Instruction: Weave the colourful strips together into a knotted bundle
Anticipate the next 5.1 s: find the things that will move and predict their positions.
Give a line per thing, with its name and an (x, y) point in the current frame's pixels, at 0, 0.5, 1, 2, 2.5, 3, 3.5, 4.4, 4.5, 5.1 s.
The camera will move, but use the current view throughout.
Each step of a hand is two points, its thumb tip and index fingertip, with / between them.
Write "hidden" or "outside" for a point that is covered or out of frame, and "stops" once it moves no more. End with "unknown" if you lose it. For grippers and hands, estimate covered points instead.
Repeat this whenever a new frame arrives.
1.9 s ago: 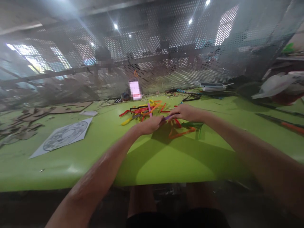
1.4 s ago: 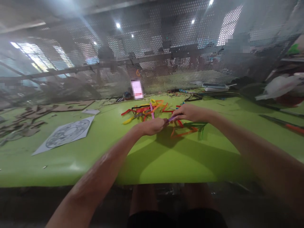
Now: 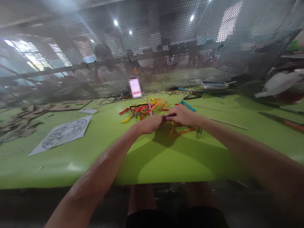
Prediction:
right hand: (166, 119)/(166, 122) (166, 119)/(166, 122) (166, 120)/(166, 123) (168, 118)/(169, 121) (169, 117)/(168, 120) (170, 115)/(169, 117) (171, 115)/(170, 118) (175, 114)/(174, 116) (175, 114)/(175, 116) (178, 113)/(177, 115)

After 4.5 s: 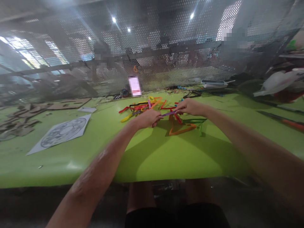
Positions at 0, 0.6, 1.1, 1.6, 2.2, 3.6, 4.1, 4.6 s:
long purple strip: (168, 114) (169, 113) (169, 113) (169, 112) (170, 112) (165, 110) (164, 109) (165, 114)
left hand: (163, 117)/(157, 123) (162, 117)/(157, 123) (161, 117)/(155, 122) (161, 117)/(154, 123) (160, 118)/(152, 124) (152, 114)/(150, 119) (151, 113)/(150, 117) (165, 117)/(162, 119)
right hand: (175, 112)/(175, 115) (178, 111)/(177, 113) (178, 110)/(179, 113) (181, 109)/(181, 111) (182, 110)/(182, 111) (183, 107)/(181, 108) (183, 106)/(182, 108) (167, 113)/(166, 118)

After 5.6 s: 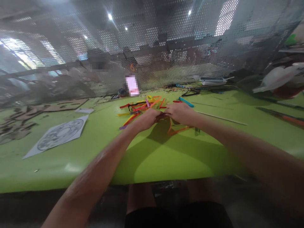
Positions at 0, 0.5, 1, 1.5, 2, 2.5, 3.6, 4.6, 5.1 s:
long purple strip: (161, 114) (161, 114) (160, 115) (161, 114) (161, 116) (162, 115) (162, 112) (146, 127) (149, 128)
left hand: (163, 117)/(161, 121) (161, 118)/(162, 120) (161, 118)/(163, 121) (163, 117)/(164, 120) (162, 119)/(163, 122) (162, 118)/(162, 121) (159, 115)/(160, 118) (167, 111)/(167, 113) (167, 115)/(164, 118)
right hand: (166, 113)/(166, 115) (168, 114)/(161, 115) (169, 113)/(162, 117) (167, 114)/(164, 116) (166, 115)/(164, 118) (165, 116)/(162, 116) (169, 111)/(169, 112) (166, 115)/(164, 117) (167, 118)/(164, 122)

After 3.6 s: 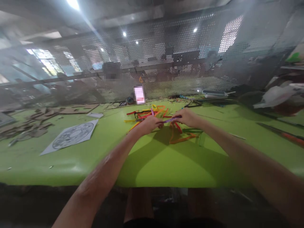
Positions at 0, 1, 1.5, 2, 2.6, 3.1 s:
long purple strip: (165, 122) (150, 135) (153, 135) (147, 136) (147, 139) (149, 136)
left hand: (163, 124)/(163, 127) (170, 121)/(170, 123) (170, 125)/(167, 127) (169, 126)/(168, 127) (167, 127)/(167, 129) (166, 128)/(166, 131)
right hand: (172, 121)/(172, 122) (169, 124)/(167, 127) (170, 127)/(167, 131) (168, 128)/(166, 131) (174, 128)/(169, 131) (169, 126)/(170, 128)

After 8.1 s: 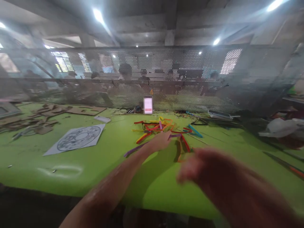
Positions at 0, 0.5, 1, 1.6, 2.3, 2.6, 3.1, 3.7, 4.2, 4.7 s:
long purple strip: (145, 145) (145, 145) (146, 146) (152, 142) (157, 138) (162, 134) (162, 140) (161, 146) (162, 145) (165, 146)
folded red strip: (184, 142) (184, 142) (184, 142) (184, 142) (187, 146) (186, 143) (186, 139) (190, 137) (192, 141) (189, 136)
left hand: (171, 137)/(171, 139) (171, 139)/(171, 141) (173, 139)/(172, 143) (176, 134)/(176, 136) (174, 130)/(173, 134) (174, 129)/(175, 132) (174, 132)/(176, 130) (183, 134)/(184, 136) (182, 130)/(180, 137) (180, 126)/(180, 129)

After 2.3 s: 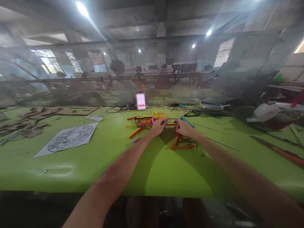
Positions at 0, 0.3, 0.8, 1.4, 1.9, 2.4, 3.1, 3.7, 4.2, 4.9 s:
long purple strip: (151, 132) (156, 127) (157, 134) (155, 139) (155, 138) (158, 139) (157, 141) (155, 141) (154, 142) (159, 140)
folded red strip: (179, 136) (178, 133) (178, 130) (180, 127) (182, 129) (179, 125) (176, 117) (175, 117) stops
left hand: (167, 122)/(166, 126) (168, 122)/(168, 125) (167, 124)/(169, 123) (175, 125)/(177, 127) (174, 121)/(173, 129) (172, 118)/(173, 121) (171, 116)/(170, 121) (171, 116)/(171, 132) (174, 124)/(174, 128) (169, 115)/(168, 122)
right hand: (177, 130)/(174, 124) (177, 130)/(173, 131) (176, 128)/(174, 129) (175, 121)/(174, 117) (173, 125)/(174, 117) (172, 121)/(174, 123) (173, 120)/(172, 117) (175, 120)/(173, 115) (175, 121)/(175, 119) (174, 121)/(177, 120)

